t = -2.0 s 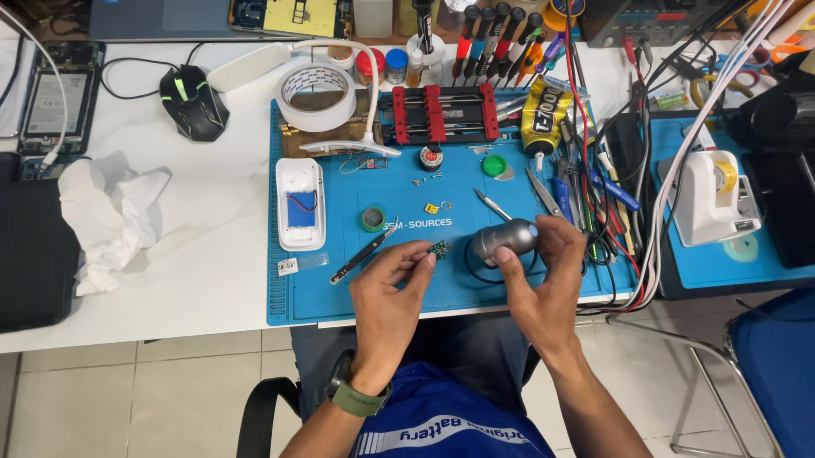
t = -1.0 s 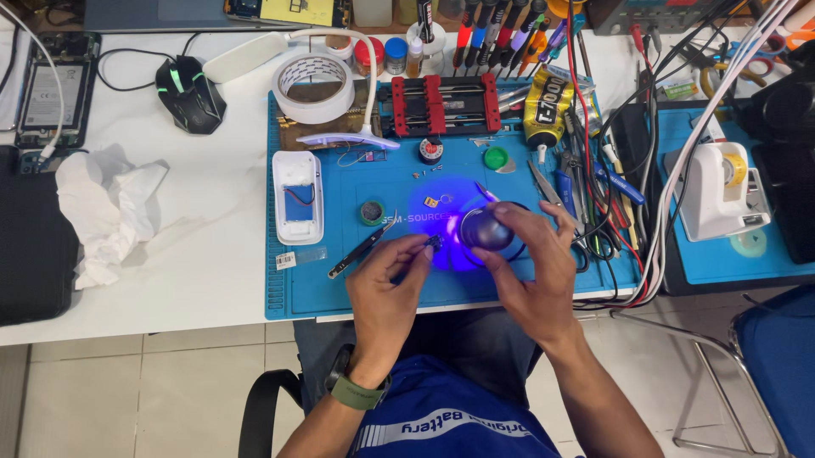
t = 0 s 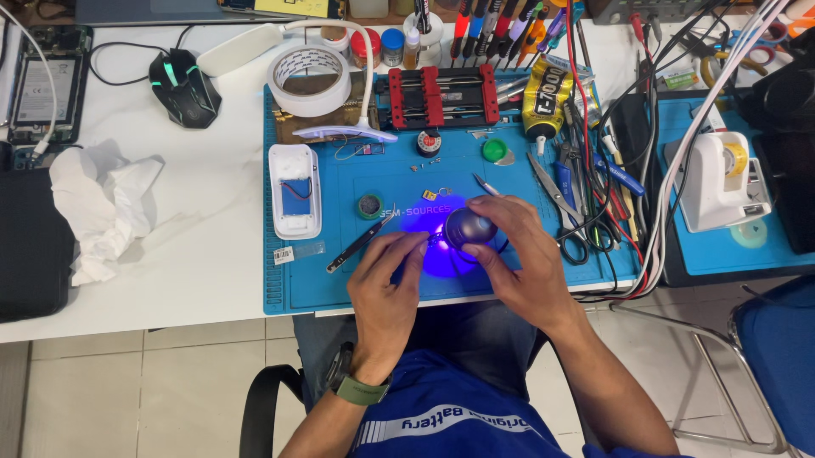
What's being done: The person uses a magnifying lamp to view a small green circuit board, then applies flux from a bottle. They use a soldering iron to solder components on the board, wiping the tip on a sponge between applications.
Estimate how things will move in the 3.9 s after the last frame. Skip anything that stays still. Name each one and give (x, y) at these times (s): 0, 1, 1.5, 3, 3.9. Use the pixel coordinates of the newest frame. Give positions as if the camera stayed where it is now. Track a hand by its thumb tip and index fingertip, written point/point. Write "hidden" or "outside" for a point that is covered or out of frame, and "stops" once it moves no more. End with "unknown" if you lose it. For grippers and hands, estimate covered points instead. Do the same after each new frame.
small green circuit board: (436, 237) (435, 243) (435, 247) (430, 254) (431, 247)
left hand: (419, 243)/(426, 232) (417, 252)/(427, 239) (417, 252)/(427, 239) (419, 250)/(423, 242) (427, 265)/(426, 229)
right hand: (467, 241)/(472, 202) (467, 245)/(473, 206) (471, 242)/(480, 203) (464, 256)/(486, 219) (461, 249)/(485, 213)

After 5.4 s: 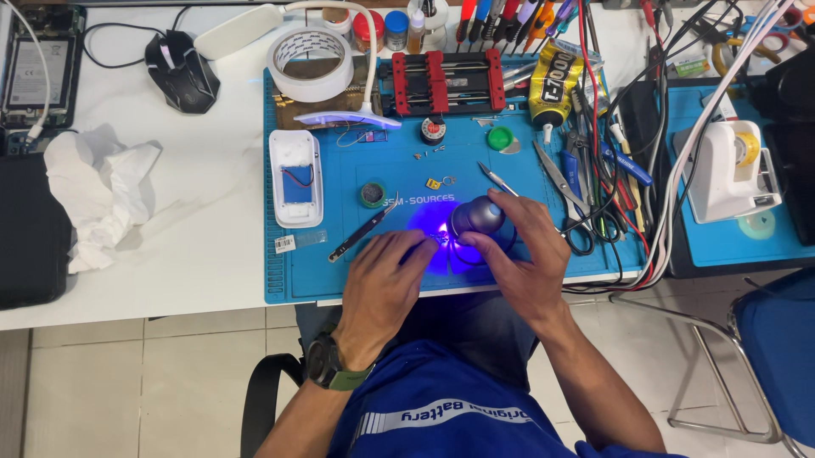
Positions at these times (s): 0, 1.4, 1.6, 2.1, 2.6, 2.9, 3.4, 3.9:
left hand: (424, 251)/(436, 245) (426, 248)/(436, 244) (424, 246)/(436, 242) (424, 245)/(435, 243) (426, 248)/(434, 243) (441, 251)/(437, 242) (422, 240)/(431, 216) (425, 244)/(431, 215)

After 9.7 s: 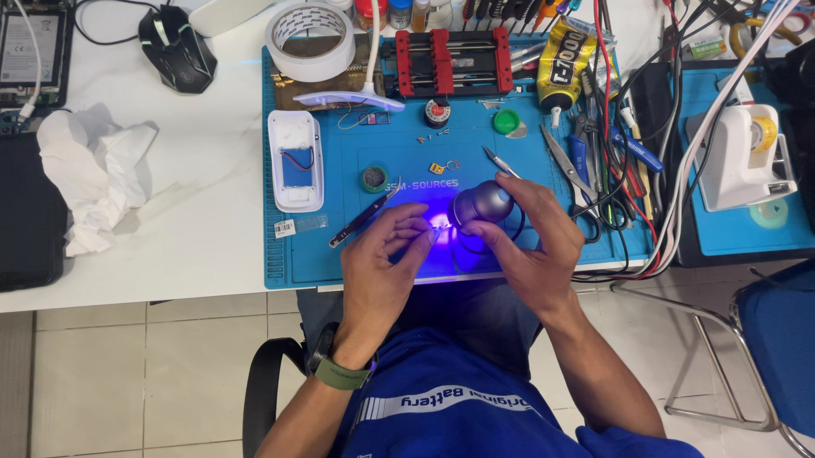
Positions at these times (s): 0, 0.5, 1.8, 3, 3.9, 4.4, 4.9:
left hand: (434, 231)/(426, 206) (436, 232)/(428, 206) (427, 233)/(431, 199) (428, 235)/(419, 196) (431, 237)/(424, 195) (428, 239)/(422, 193) (428, 239)/(419, 189)

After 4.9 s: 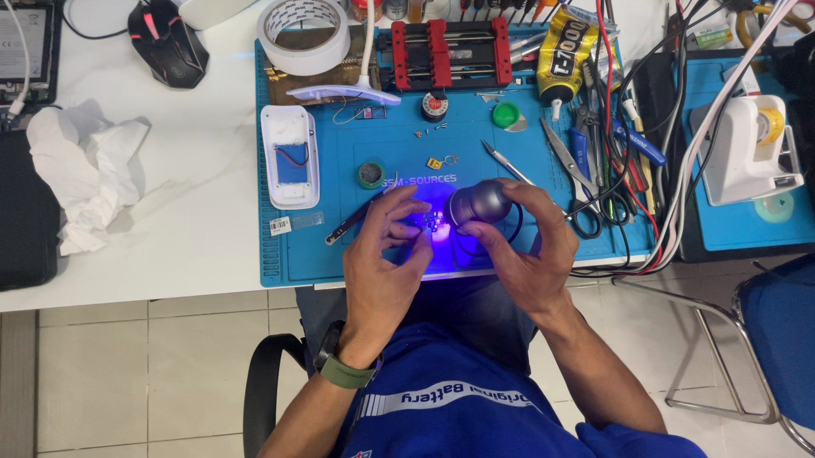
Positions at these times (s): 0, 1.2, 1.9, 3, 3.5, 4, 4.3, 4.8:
dark grey UV lamp: (480, 204) (571, 108) (535, 127) stops
small green circuit board: (433, 220) (428, 224) (427, 231) (488, 249) (487, 256) (501, 289) (501, 294) (502, 299)
left hand: (426, 236)/(415, 185) (444, 239)/(425, 201) (427, 240)/(425, 189) (483, 277)/(385, 214) (477, 284)/(375, 222) (492, 317)/(379, 245) (493, 324)/(380, 252) (493, 335)/(380, 259)
right hand: (470, 222)/(507, 188) (556, 115)/(592, 79) (459, 233)/(455, 214) (499, 249)/(514, 247) (484, 285)/(513, 248) (515, 315)/(529, 287) (514, 320)/(530, 292) (516, 320)/(532, 295)

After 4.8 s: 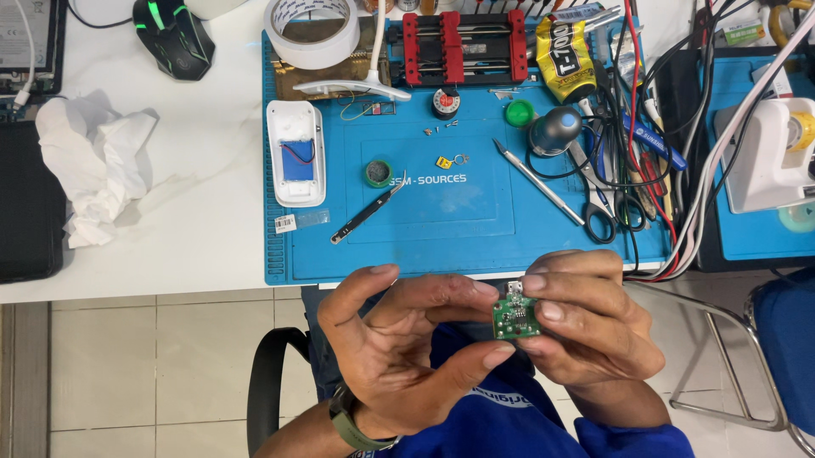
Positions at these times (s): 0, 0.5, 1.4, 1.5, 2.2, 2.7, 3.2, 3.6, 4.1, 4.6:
small green circuit board: (514, 314) (514, 312) (505, 298) (501, 290) (472, 249) (509, 289) (525, 320) stops
left hand: (503, 352)/(388, 271) (499, 347)/(388, 266) (490, 329)/(391, 258) (488, 323)/(391, 256) (457, 246)/(454, 201) (502, 303)/(490, 230) (518, 336)/(498, 257) (511, 327)/(497, 259) (523, 348)/(505, 273) (524, 343)/(509, 275)
right hand: (528, 335)/(546, 310) (531, 337)/(544, 308) (519, 319)/(536, 294) (512, 312)/(531, 290) (493, 284)/(508, 250) (519, 307)/(530, 285) (537, 333)/(545, 312) stops

